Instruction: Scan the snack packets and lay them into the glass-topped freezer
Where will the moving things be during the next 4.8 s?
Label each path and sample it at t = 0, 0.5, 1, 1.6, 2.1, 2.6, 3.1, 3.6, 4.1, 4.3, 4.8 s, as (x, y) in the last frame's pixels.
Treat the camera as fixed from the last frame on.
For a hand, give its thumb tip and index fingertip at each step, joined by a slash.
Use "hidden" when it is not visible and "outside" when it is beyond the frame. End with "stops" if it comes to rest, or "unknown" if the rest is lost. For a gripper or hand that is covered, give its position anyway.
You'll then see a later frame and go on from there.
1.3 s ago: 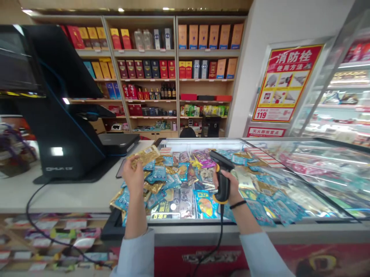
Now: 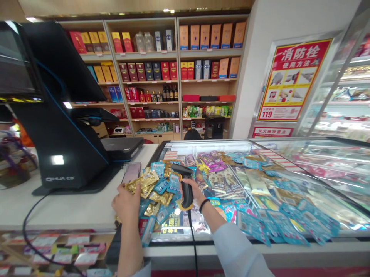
black and yellow barcode scanner: (185, 184) (185, 185) (186, 184) (187, 186) (227, 180) (326, 197) (336, 210) (343, 208) (347, 207) (363, 210) (355, 214)
gold snack packet: (142, 183) (147, 182) (148, 182) (148, 181) (151, 178) stops
left hand: (138, 184)/(123, 186) (143, 184)/(130, 183) (145, 182)/(133, 181) (143, 182)/(131, 183) (159, 174)/(148, 167) (236, 176)/(229, 167) (275, 187)/(266, 185) (273, 185)/(268, 186) (278, 194)/(270, 186) (276, 194)/(270, 186) (278, 195)/(272, 189)
right hand: (183, 179)/(181, 183) (183, 179)/(180, 184) (183, 178)/(181, 182) (184, 178)/(181, 183) (226, 175)/(221, 176) (323, 192)/(308, 189) (335, 200)/(322, 200) (343, 203)/(329, 201) (347, 202)/(333, 200) (358, 202)/(344, 201) (349, 202)/(338, 204)

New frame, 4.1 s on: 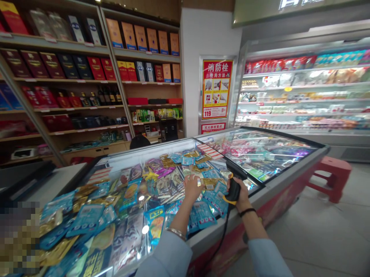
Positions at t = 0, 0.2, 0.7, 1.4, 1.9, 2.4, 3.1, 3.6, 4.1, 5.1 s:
black and yellow barcode scanner: (235, 182) (242, 180) (239, 185) (235, 181) (213, 184) (212, 188) (215, 185) (181, 198) (105, 215) (104, 220)
gold snack packet: (195, 181) (195, 181) (197, 183) (194, 173) (183, 159) (182, 160) (180, 162) (102, 172) (38, 222) (54, 216)
left hand: (203, 185)/(200, 179) (203, 185)/(199, 179) (204, 186)/(201, 182) (190, 176)/(192, 170) (175, 168)/(178, 162) (174, 165)/(176, 159) (173, 165)/(176, 159) (84, 184)/(86, 173) (1, 240)/outside (18, 232)/(14, 232)
right hand: (234, 178)/(230, 179) (239, 176)/(235, 177) (235, 178)/(232, 180) (231, 176)/(227, 178) (209, 179)/(204, 181) (209, 181)/(205, 183) (211, 180)/(208, 183) (177, 191)/(172, 194) (101, 210)/(99, 214) (97, 214)/(97, 220)

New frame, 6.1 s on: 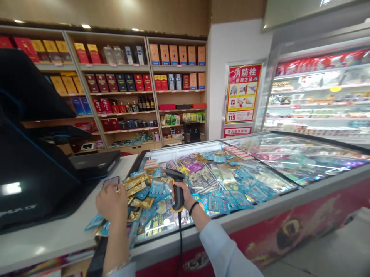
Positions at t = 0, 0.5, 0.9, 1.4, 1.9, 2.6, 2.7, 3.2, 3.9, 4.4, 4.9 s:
black and yellow barcode scanner: (177, 189) (233, 176) (258, 176) (269, 179) (266, 178) (263, 172) (264, 172) (265, 175) stops
blue snack packet: hidden hidden (243, 172) (243, 172) (243, 172) (221, 160) (221, 159) (222, 156) (223, 158) hidden hidden
left hand: (120, 185)/(117, 184) (184, 167)/(183, 166) (215, 170)/(214, 168) (241, 170)/(236, 166) (244, 176)/(236, 172) (221, 166)/(219, 164) (221, 166)/(219, 164) (220, 162)/(221, 161) (220, 164)/(222, 164) unknown
right hand: (175, 182)/(172, 187) (231, 170)/(226, 172) (257, 171)/(252, 173) (267, 174)/(262, 175) (265, 174)/(260, 176) (260, 168)/(255, 170) (261, 168)/(256, 170) (262, 169)/(256, 171) stops

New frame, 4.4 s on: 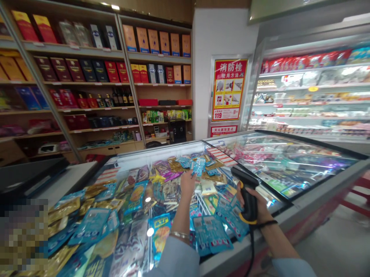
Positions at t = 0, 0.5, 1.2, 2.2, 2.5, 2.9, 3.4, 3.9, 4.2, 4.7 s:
black and yellow barcode scanner: (248, 195) (247, 195) (246, 196) (249, 193) (240, 206) (170, 214) (96, 233) (94, 241) (91, 245) (91, 246)
blue snack packet: hidden hidden (197, 164) (196, 155) (132, 155) outside outside outside outside outside
right hand: (245, 187)/(240, 190) (244, 188)/(238, 190) (243, 191)/(238, 192) (250, 189)/(244, 188) (241, 198)/(233, 196) (167, 207)/(163, 208) (94, 223)/(90, 227) (89, 229)/(87, 233) (88, 232)/(86, 242) (86, 233)/(86, 243)

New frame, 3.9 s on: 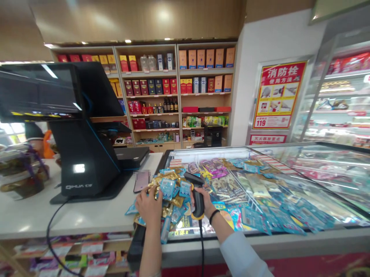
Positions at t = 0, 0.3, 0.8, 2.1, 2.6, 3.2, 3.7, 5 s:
black and yellow barcode scanner: (197, 195) (195, 197) (195, 197) (244, 190) (300, 194) (311, 193) stops
blue snack packet: (168, 189) (179, 194) (179, 194) hidden hidden hidden hidden hidden
gold snack packet: hidden hidden hidden hidden hidden (269, 186) (269, 186) (252, 168)
left hand: (158, 189)/(154, 186) (160, 189)/(157, 185) (158, 192)/(157, 187) (194, 179)/(190, 176) (244, 178)/(243, 177) (264, 182)/(262, 177) (266, 183)/(264, 178) (248, 171)/(245, 168)
right hand: (195, 186)/(190, 190) (194, 188)/(190, 195) (193, 189)/(191, 195) (242, 182)/(238, 186) (300, 187)/(290, 187) (309, 186)/(301, 188) (307, 186)/(301, 189) (306, 187)/(298, 188)

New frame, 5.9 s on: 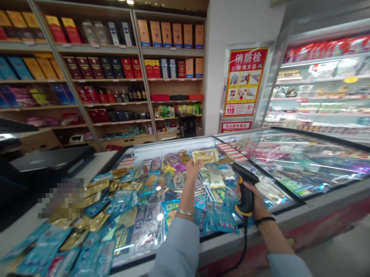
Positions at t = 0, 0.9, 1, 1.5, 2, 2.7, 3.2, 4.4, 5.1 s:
black and yellow barcode scanner: (246, 189) (129, 203) (125, 207) (124, 209) (126, 206) (129, 205) (130, 205) (213, 167) (213, 166)
gold snack packet: (205, 156) (78, 206) (79, 206) (90, 199) (107, 191) (113, 186) stops
left hand: (202, 159)/(200, 157) (57, 212)/(44, 206) (57, 216)/(48, 212) (78, 206)/(75, 200) (102, 196)/(99, 187) (111, 187)/(108, 177) (105, 190)/(103, 183) (184, 162)/(185, 160) (181, 160)/(182, 160)
right hand: (242, 182)/(237, 183) (125, 197)/(123, 200) (120, 200)/(119, 204) (119, 202)/(118, 208) (121, 200)/(120, 204) (125, 196)/(126, 201) (126, 196)/(127, 201) (210, 162)/(209, 166) (211, 161)/(209, 164)

